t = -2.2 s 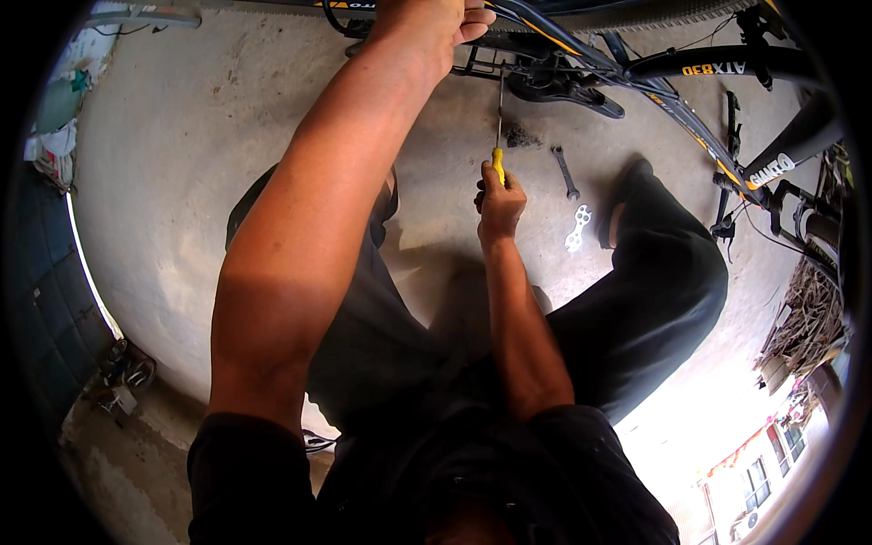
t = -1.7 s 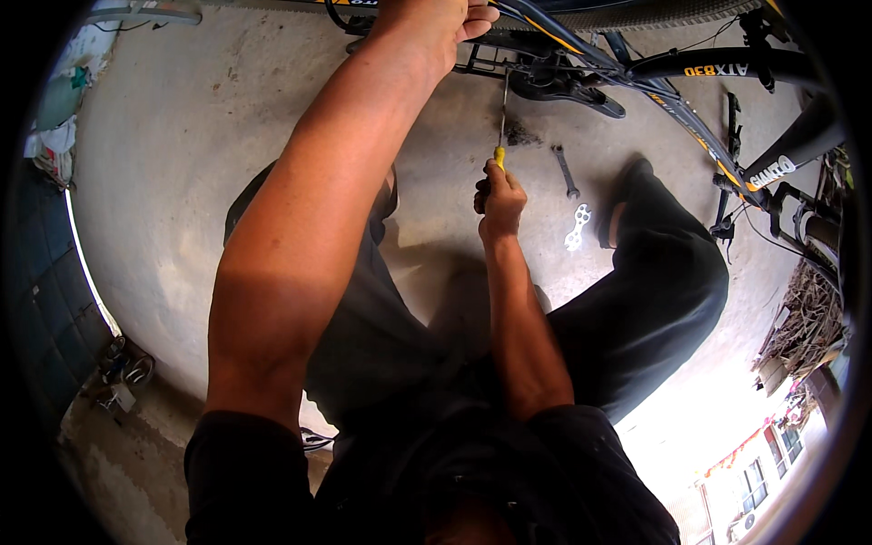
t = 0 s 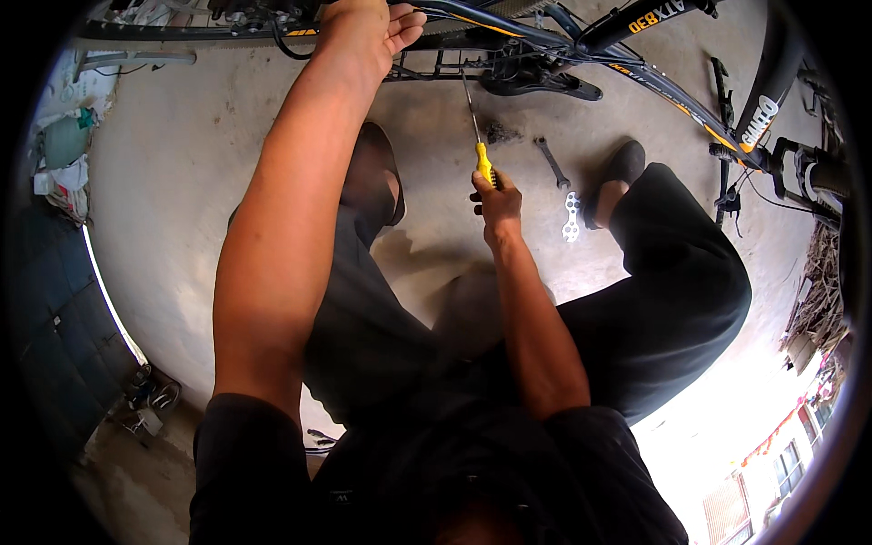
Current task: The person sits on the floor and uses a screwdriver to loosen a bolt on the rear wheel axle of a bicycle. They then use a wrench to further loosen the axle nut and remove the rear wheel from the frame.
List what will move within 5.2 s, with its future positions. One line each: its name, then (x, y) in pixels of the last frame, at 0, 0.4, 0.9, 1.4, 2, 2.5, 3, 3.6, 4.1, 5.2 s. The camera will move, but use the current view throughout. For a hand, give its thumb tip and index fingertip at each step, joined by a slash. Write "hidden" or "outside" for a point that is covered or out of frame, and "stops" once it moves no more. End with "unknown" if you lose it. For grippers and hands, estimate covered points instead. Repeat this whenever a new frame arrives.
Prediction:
left hand: outside outside/(397, 2) outside/(406, 2) outside/(407, 0) outside/(405, 1) outside/(402, 1) outside/(401, 1) outside/(401, 0) outside/(400, 0) outside
right hand: (473, 171)/(478, 166) (481, 172)/(484, 168) (473, 169)/(474, 171) (487, 159)/(486, 164) (486, 165)/(478, 171) (473, 176)/(476, 170) (471, 176)/(475, 169) (469, 177)/(473, 170) (469, 176)/(474, 169) (462, 167)/(476, 177)

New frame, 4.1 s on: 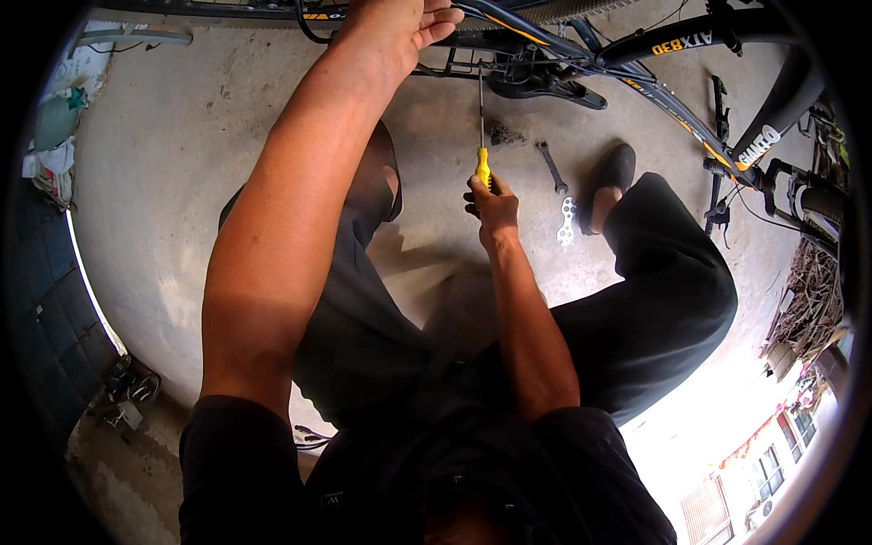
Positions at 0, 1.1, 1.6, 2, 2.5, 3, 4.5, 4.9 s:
right hand: (471, 176)/(475, 169) (464, 166)/(476, 177) (466, 165)/(472, 181) (477, 162)/(486, 179) (478, 161)/(481, 180) (479, 157)/(481, 175) (473, 155)/(469, 172) (469, 163)/(491, 171)

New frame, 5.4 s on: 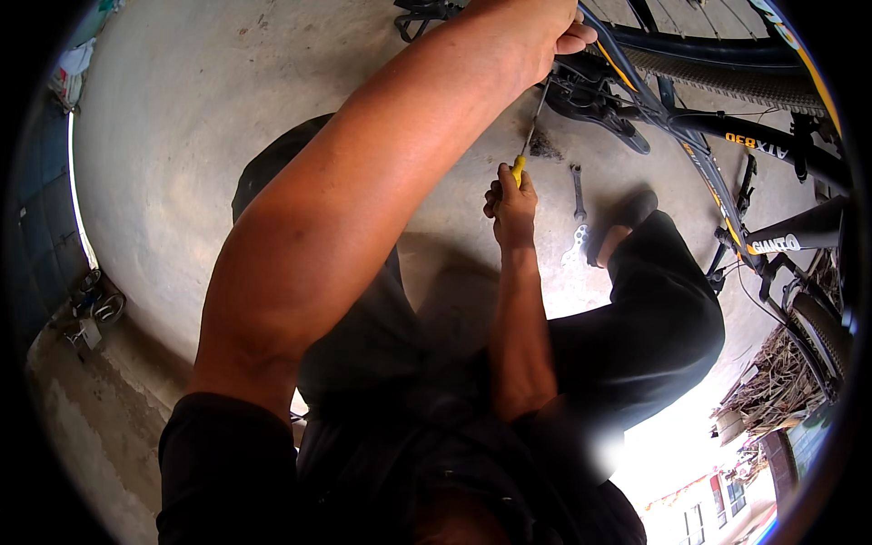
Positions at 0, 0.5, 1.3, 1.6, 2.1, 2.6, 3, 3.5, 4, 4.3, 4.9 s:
right hand: (501, 166)/(502, 175) (525, 164)/(494, 160) (509, 161)/(516, 180) (505, 161)/(510, 177) (519, 158)/(500, 170) (522, 154)/(501, 176) (517, 163)/(496, 170) (516, 159)/(490, 164) (512, 156)/(494, 169) (507, 159)/(499, 170) (495, 160)/(483, 169)

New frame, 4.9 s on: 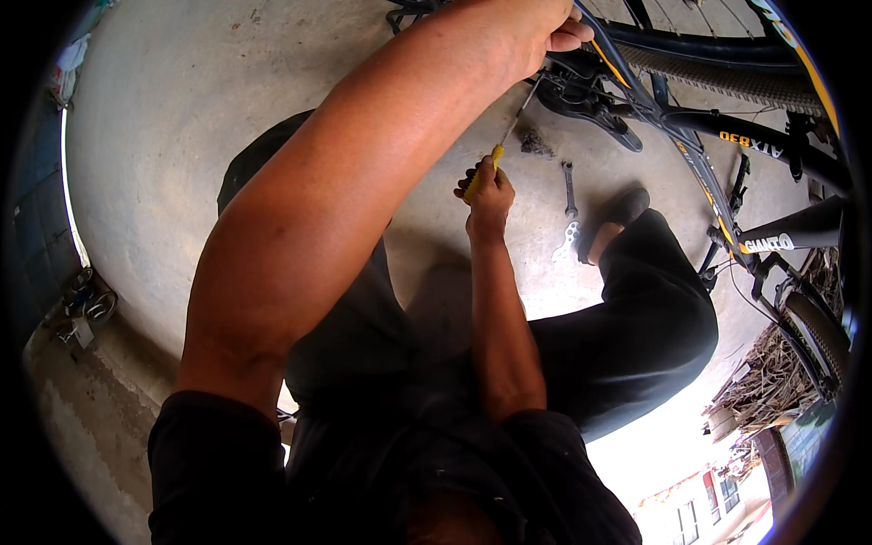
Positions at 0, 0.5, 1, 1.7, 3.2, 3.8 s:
right hand: (486, 156)/(474, 165) (490, 160)/(484, 162) (491, 160)/(478, 163) (494, 164)/(486, 166) (510, 153)/(495, 171) (503, 155)/(496, 168)

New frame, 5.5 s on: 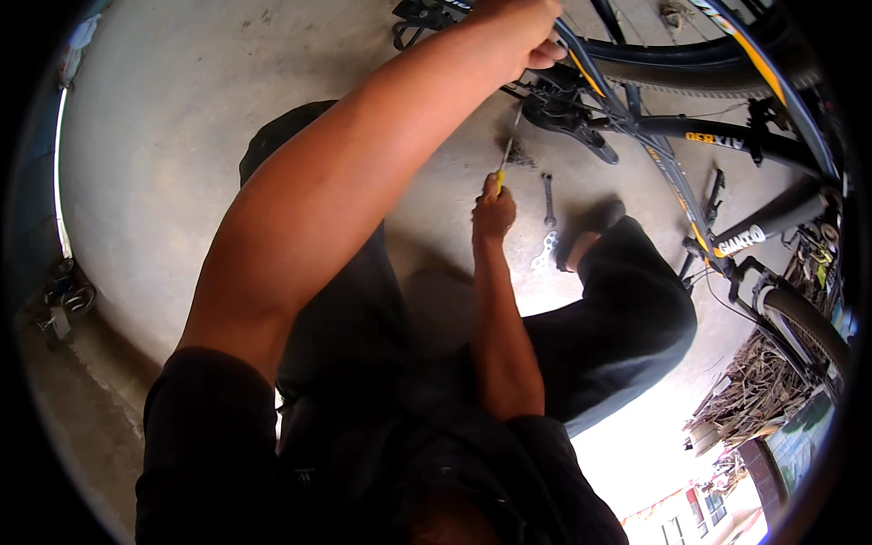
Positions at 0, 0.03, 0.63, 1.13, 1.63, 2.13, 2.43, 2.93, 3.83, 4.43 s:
yellow-handled screwdriver: (501, 173) (497, 177) (519, 174) (556, 143) (550, 145) (540, 146) (537, 141) (543, 146) (554, 147) (561, 151)
left hand: (548, 7)/(547, 22) (543, 7)/(542, 22) outside/(363, 5) (430, 67)/(437, 74) (513, 130)/(495, 116) (509, 144)/(495, 121) outside unknown
right hand: (490, 173)/(483, 194) (487, 179)/(479, 199) (505, 184)/(507, 188) (557, 160)/(565, 142) (557, 165)/(569, 139) (550, 161)/(563, 137) (545, 156)/(557, 135) (553, 163)/(565, 139) (564, 161)/(578, 136) (573, 167)/(583, 144)

